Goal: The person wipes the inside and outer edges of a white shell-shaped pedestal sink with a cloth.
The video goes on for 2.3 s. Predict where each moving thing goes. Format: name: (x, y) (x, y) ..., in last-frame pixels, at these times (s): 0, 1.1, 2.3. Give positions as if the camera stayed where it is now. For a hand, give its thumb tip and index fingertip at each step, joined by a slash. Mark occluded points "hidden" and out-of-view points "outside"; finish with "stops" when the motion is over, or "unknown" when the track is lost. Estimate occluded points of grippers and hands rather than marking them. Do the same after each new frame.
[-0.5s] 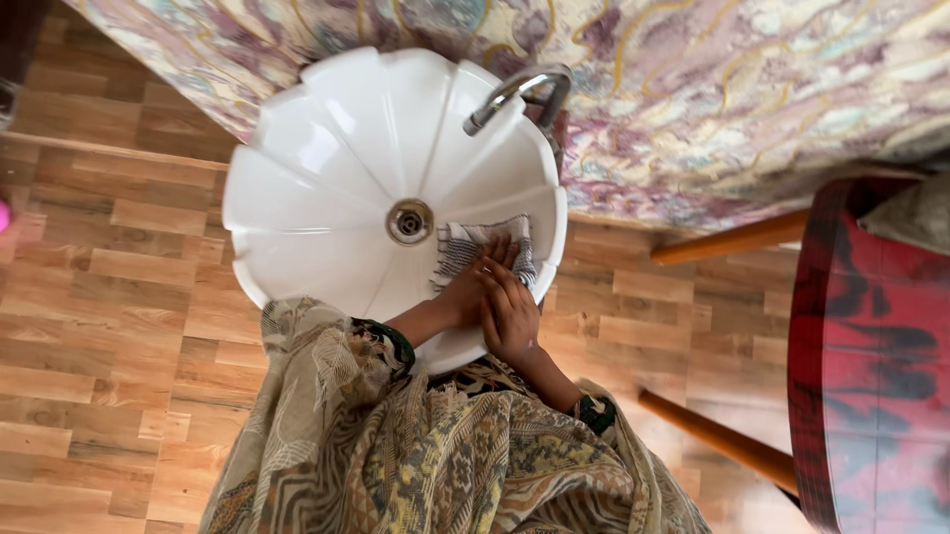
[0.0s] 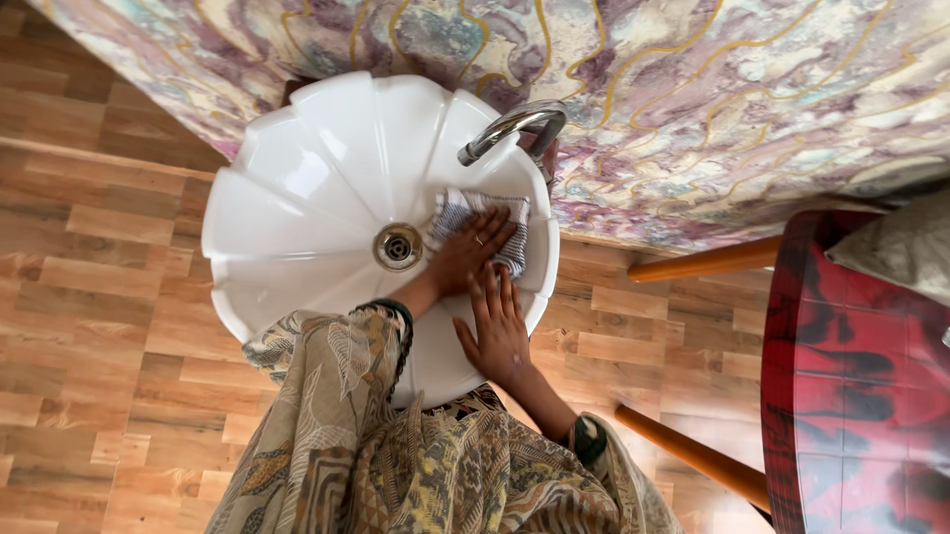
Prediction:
striped grey and white cloth: (477, 230) (378, 245) (411, 308)
left hand: (501, 264)/(512, 222) (406, 272)/(404, 241) (451, 355)/(449, 308)
right hand: (460, 318)/(472, 276) (401, 309)/(366, 249) (436, 353)/(421, 310)

